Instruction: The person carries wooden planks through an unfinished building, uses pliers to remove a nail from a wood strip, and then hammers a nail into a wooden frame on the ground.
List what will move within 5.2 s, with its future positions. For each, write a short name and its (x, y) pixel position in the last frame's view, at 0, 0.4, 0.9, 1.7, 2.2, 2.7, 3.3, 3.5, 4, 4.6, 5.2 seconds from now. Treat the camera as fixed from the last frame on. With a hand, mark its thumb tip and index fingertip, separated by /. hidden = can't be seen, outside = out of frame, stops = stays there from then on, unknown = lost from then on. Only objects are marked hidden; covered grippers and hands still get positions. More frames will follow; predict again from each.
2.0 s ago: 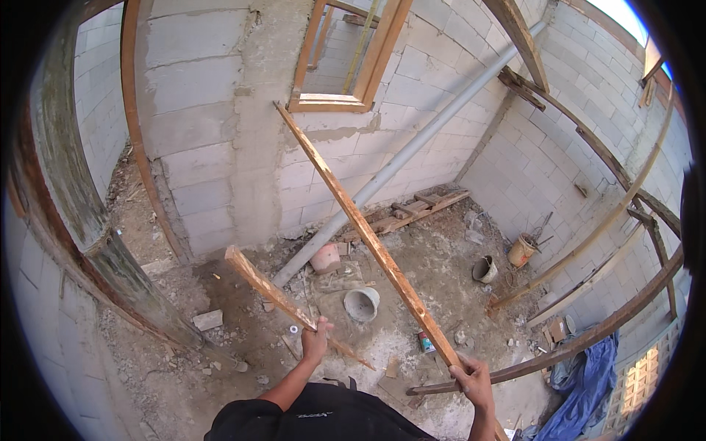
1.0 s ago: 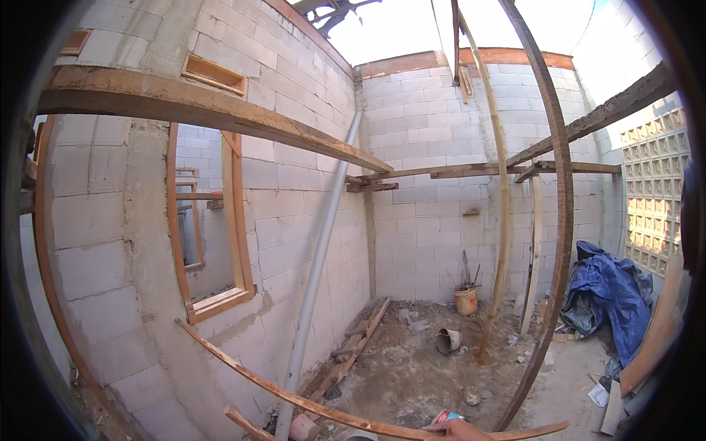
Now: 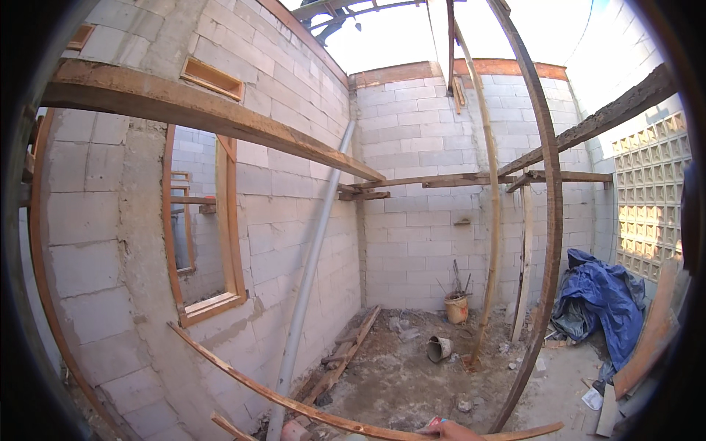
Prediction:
long wooden strip: (325, 418) (323, 422) (324, 426) outside outside outside (533, 440) outside (541, 421) (570, 345) (560, 358)
short wooden strip: (234, 430) (226, 432) (218, 434) outside outside outside outside (436, 438) (481, 416) (490, 419) (493, 410)
left hand: outside outside outside outside outside outside outside (456, 438)/outside (482, 418)/(493, 425) (492, 429)/(499, 438) (492, 416)/(505, 428)
right hand: (429, 440)/(428, 432) outside/(424, 437) outside outside unknown

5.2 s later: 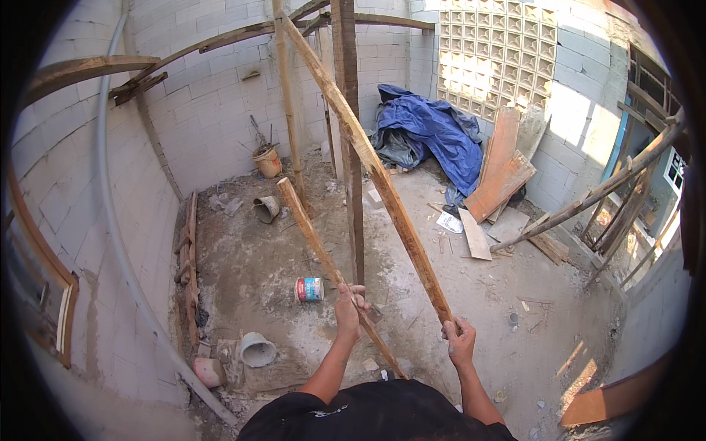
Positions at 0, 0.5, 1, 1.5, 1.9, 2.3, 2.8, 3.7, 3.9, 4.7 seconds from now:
long wooden strip: (392, 201) (425, 210) (422, 221) (480, 271) (455, 319) (443, 324) (437, 341) (460, 329) (468, 339) (487, 327)
short wooden strip: (336, 276) (320, 272) (371, 244) (398, 306) (407, 342) (410, 346) (424, 321) (413, 331) (404, 330) (396, 319)
left hand: (339, 285)/(363, 290) (316, 274)/(342, 291) (361, 254)/(378, 286) (424, 302)/(394, 323) (456, 340)/(428, 358) (453, 344)/(434, 344) (418, 329)/(440, 325) (384, 333)/(398, 320) (380, 323)/(388, 320) (388, 305)/(387, 312)
right hand: (446, 322)/(447, 319) (473, 316)/(484, 317) (500, 296)/(515, 286) (503, 301)/(521, 289) (512, 339)/(521, 329) (511, 358)/(518, 352) (511, 358)/(513, 349) (525, 353)/(520, 336) (529, 353)/(524, 336) (509, 336)/(510, 307)

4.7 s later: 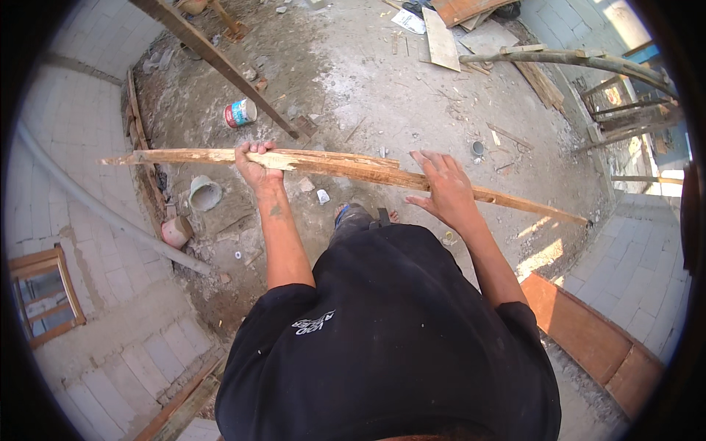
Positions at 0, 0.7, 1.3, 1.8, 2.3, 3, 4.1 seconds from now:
long wooden strip: (381, 175) (479, 204) (437, 180) (388, 141) (418, 106) (421, 113) hidden
short wooden strip: (259, 157) (329, 176) (323, 151) (331, 132) (361, 81) (382, 105) hidden
left hand: (245, 143)/(247, 150) (292, 159)/(308, 163) (381, 147)/(390, 161) (429, 116)/(430, 129) (451, 102)/(450, 113) (481, 91)/(475, 98) (474, 115)/(467, 110)
right hand: (416, 196)/(420, 154) (398, 184)/(400, 179) (484, 191)/(489, 182) (505, 165)/(501, 161) (511, 141)/(505, 129) (524, 135)/(516, 124) (605, 78)/(603, 73)

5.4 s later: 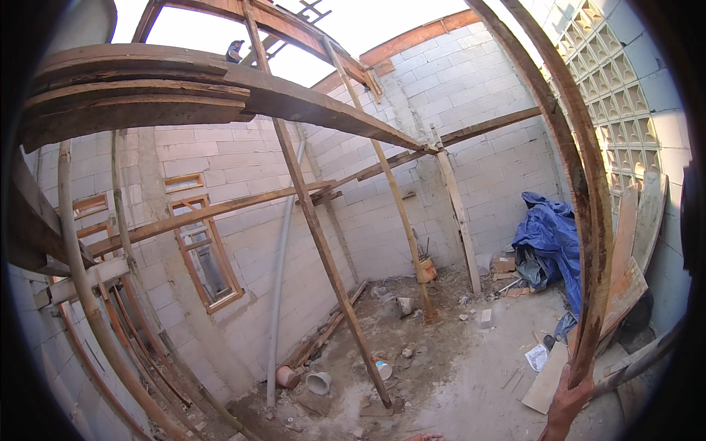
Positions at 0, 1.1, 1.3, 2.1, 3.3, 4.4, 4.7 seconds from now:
long wooden strip: (565, 149) (474, 128) (451, 146) (458, 201) hidden hidden hidden
short wooden strip: (596, 176) (521, 179) (498, 191) (509, 264) outside hidden hidden
left hand: (451, 434)/(453, 431) (453, 431)/(456, 430) (453, 433)/(455, 432) (469, 437)/(476, 434) outside unknown
right hand: (570, 370)/(586, 356) (542, 356)/(557, 339) (531, 354)/(541, 343) (530, 439)/(548, 425) unknown

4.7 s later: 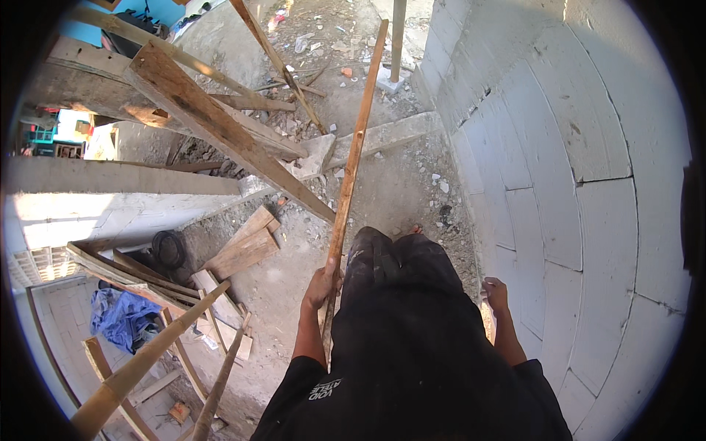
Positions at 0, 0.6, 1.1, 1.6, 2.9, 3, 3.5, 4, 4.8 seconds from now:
long wooden strip: (346, 193) (319, 110) (319, 69) (312, 14) outside outside outside outside outside
short wooden strip: (331, 292) (318, 203) (313, 123) (315, 51) outside outside outside outside outside
left hand: (331, 256)/(341, 277) (314, 162)/(331, 188) (312, 104)/(323, 130) (310, 43)/(321, 58) outside outside outside outside outside
right hand: (483, 284)/(484, 281) (479, 190)/(480, 190) (456, 153)/(460, 155) (431, 55)/(434, 59) outside outside outside outside (524, 42)/(520, 48)

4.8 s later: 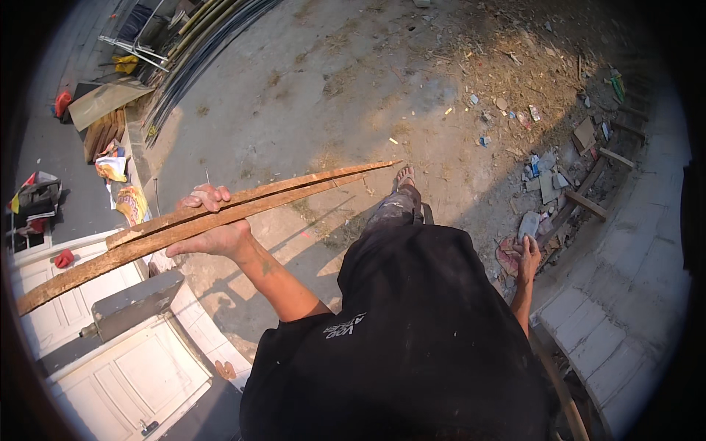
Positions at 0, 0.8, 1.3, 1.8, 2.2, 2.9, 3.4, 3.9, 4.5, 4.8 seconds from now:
long wooden strip: (188, 230) outside outside outside outside outside outside hidden outside outside
short wooden strip: (248, 195) outside outside outside outside outside outside outside outside outside
left hand: (167, 261)/(196, 201) outside outside outside outside unknown
right hand: (525, 240)/(523, 238) (535, 75)/(534, 83) (511, 48)/(512, 55) (525, 8)/(524, 15) outside outside outside outside outside outside

